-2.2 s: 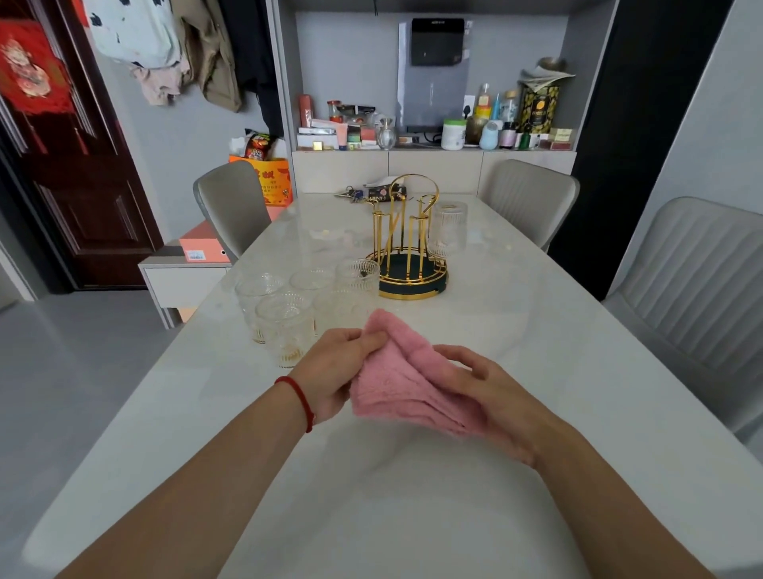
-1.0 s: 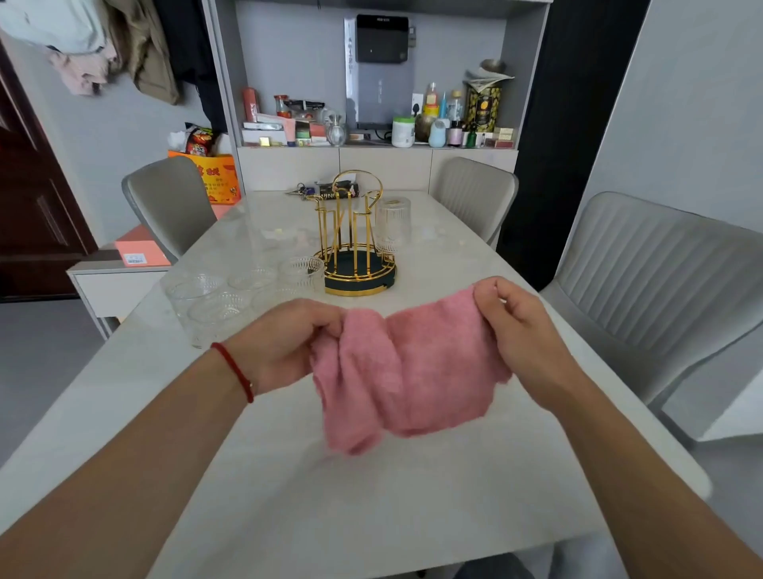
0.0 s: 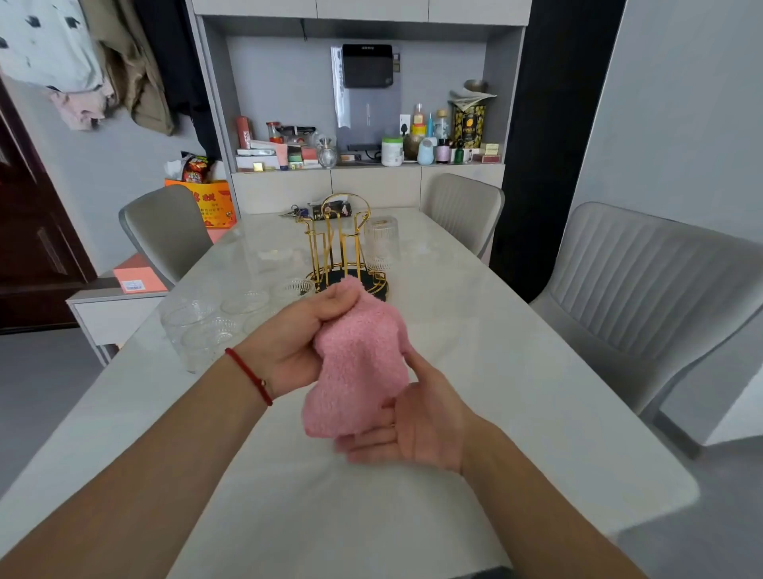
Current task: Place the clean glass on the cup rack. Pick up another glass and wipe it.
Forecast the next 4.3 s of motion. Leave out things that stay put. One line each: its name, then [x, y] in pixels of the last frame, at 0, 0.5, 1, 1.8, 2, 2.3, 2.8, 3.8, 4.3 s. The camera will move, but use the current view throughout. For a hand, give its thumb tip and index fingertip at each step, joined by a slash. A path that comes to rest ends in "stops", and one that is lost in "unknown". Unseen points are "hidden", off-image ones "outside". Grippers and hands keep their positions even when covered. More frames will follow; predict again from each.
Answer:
pink cloth: [356, 361] [362, 366] [382, 351] [393, 394] [398, 379] [382, 368] [398, 359] [433, 327] [434, 331]
ribbed clear glass: [265, 338] [265, 338] [265, 338] [265, 338] [265, 338] [267, 338] [302, 330] [396, 320] [396, 321]
left hand: [362, 292]/[372, 297] [339, 309]/[341, 309] [339, 320]/[350, 321] [369, 373]/[360, 344] [301, 364]/[271, 346] [305, 356]/[253, 360] [327, 344]/[274, 350] [389, 341]/[401, 352] [408, 356]/[397, 356]
right hand: [397, 341]/[347, 408] [393, 325]/[392, 332] [407, 327]/[407, 329] [409, 345]/[372, 366] [419, 334]/[395, 340] [406, 324]/[385, 331] [416, 315]/[398, 325] [400, 306]/[405, 304] [401, 305]/[407, 306]

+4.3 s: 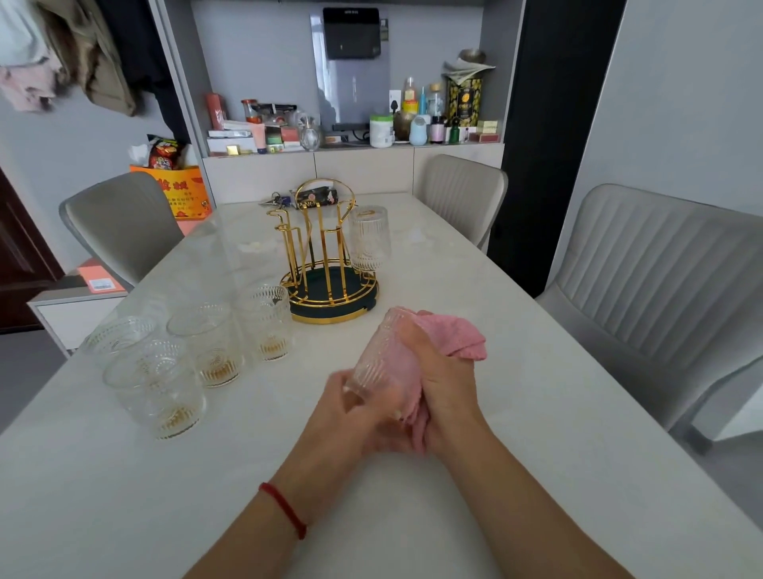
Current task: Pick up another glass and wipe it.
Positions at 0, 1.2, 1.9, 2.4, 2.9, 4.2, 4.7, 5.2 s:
pink cloth: [436, 356] [441, 369] [447, 360] [451, 361] [441, 364] [439, 384] [439, 390] [439, 393]
ribbed clear glass: [386, 361] [409, 365] [409, 374] [413, 372] [409, 373] [420, 363] [424, 367] [416, 368]
left hand: [404, 390]/[390, 385] [375, 352]/[402, 399] [388, 365]/[395, 371] [389, 363]/[403, 372] [372, 360]/[428, 387] [408, 366]/[407, 386] [398, 366]/[393, 406] [421, 394]/[387, 409]
right hand: [394, 324]/[402, 322] [447, 322]/[423, 328] [458, 328]/[419, 316] [463, 329]/[426, 317] [462, 321]/[413, 317] [461, 336]/[434, 345] [459, 340]/[431, 342] [457, 341]/[424, 338]

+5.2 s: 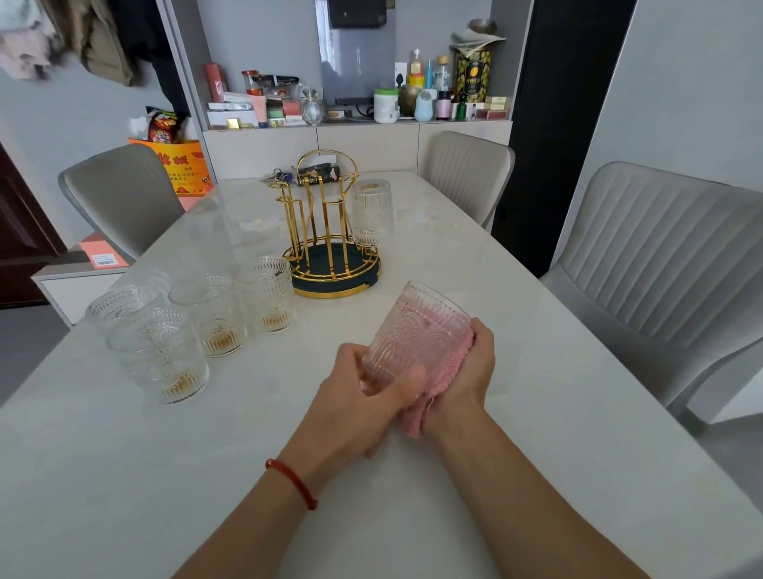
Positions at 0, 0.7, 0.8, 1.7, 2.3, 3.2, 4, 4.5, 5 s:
pink cloth: [439, 365] [437, 376] [436, 376] [420, 326] [371, 384] [354, 399] [363, 388] [358, 397] [354, 376]
ribbed clear glass: [416, 339] [420, 340] [422, 340] [366, 339] [351, 372] [351, 377] [358, 384] [354, 389] [350, 371]
left hand: [421, 363]/[386, 380] [387, 342]/[383, 416] [392, 334]/[388, 416] [348, 335]/[367, 340] [322, 327]/[327, 372] [319, 332]/[319, 367] [318, 323]/[328, 349] [334, 331]/[347, 357] [319, 328]/[361, 322]
right hand: [458, 314]/[425, 311] [438, 307]/[406, 307] [445, 305]/[409, 305] [408, 268]/[407, 274] [355, 472]/[325, 381] [398, 434]/[362, 413] [371, 409]/[340, 386] [372, 405]/[338, 392] [367, 390]/[341, 372]

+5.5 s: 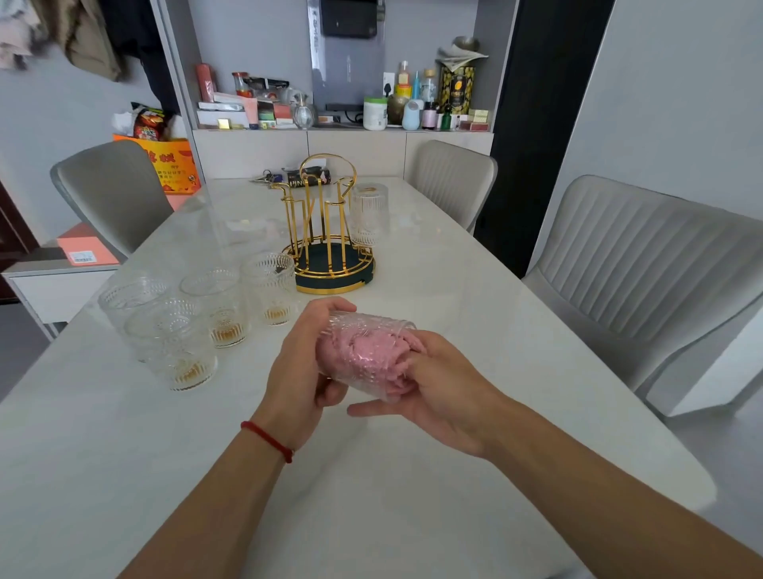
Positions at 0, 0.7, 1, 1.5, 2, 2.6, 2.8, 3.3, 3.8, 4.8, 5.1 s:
pink cloth: [372, 357] [370, 378] [362, 370] [361, 357] [363, 368] [348, 372] [348, 369] [347, 365] [345, 375] [358, 380] [487, 333]
ribbed clear glass: [366, 353] [364, 374] [357, 364] [357, 354] [363, 365] [349, 371] [344, 366] [345, 362] [345, 371] [330, 362] [296, 338]
left hand: [331, 307]/[355, 312] [349, 328]/[364, 364] [319, 317]/[342, 321] [320, 309]/[344, 313] [342, 320]/[360, 330] [332, 325]/[347, 356] [310, 308]/[337, 324] [319, 316]/[342, 343] [333, 321]/[358, 354] [297, 313]/[323, 323] [279, 313]/[303, 326]
right hand: [382, 371]/[349, 343] [374, 374]/[357, 376] [367, 351]/[334, 347] [376, 339]/[354, 358] [377, 369]/[393, 391] [367, 376]/[374, 397] [357, 348]/[341, 360] [358, 366]/[365, 386] [360, 375]/[367, 390] [371, 352]/[341, 354] [530, 309]/[496, 290]

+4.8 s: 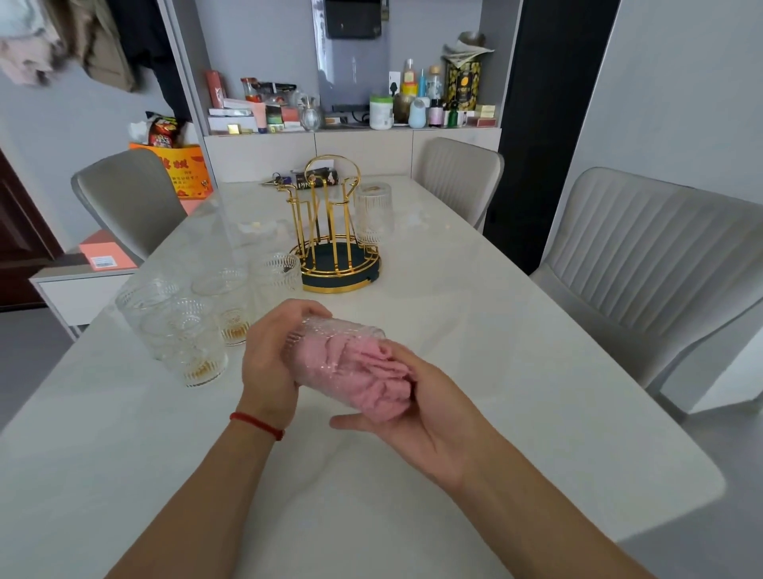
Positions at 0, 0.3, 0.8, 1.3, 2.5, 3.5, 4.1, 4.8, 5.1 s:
pink cloth: [360, 374] [484, 326] [402, 329] [437, 340] [391, 371] [405, 375] stops
ribbed clear glass: [334, 357] [301, 334] [328, 342] [326, 348] [357, 337] [367, 332] [363, 344] [362, 344] [357, 346]
left hand: [301, 310]/[327, 319] [284, 310]/[308, 323] [310, 319]/[338, 335] [317, 321]/[351, 346] [323, 299]/[338, 326] [341, 310]/[355, 297] [333, 311]/[360, 324] [338, 306]/[357, 300] [325, 303]/[358, 316]
right hand: [373, 346]/[345, 348] [526, 301]/[492, 284] [422, 307]/[396, 288] [484, 315]/[455, 293] [388, 339]/[382, 340] [402, 336]/[396, 339] [396, 342]/[390, 335] [391, 343]/[386, 331] [390, 345]/[386, 334]

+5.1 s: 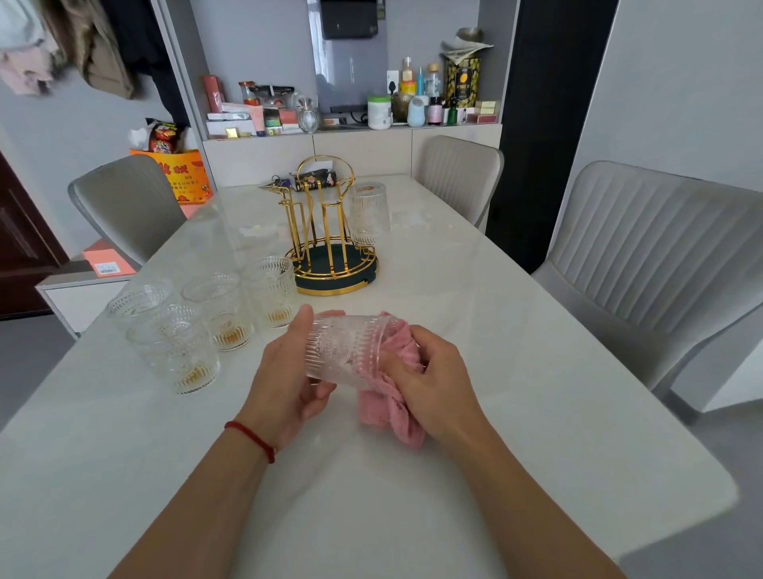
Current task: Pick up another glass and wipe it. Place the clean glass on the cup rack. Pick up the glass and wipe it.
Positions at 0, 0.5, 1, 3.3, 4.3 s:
pink cloth: [397, 384] [420, 347] [367, 361] [398, 295] [387, 332]
ribbed clear glass: [348, 351] [329, 324] [322, 322] [342, 194] [342, 194]
left hand: [313, 307]/[350, 320] [313, 300]/[288, 264] [367, 356]/[316, 253] [371, 163]/[339, 163] [302, 288]/[266, 271]
right hand: [382, 350]/[378, 338] [427, 319]/[417, 311] [356, 337]/[321, 332] [407, 254]/[388, 269] [389, 291]/[387, 292]

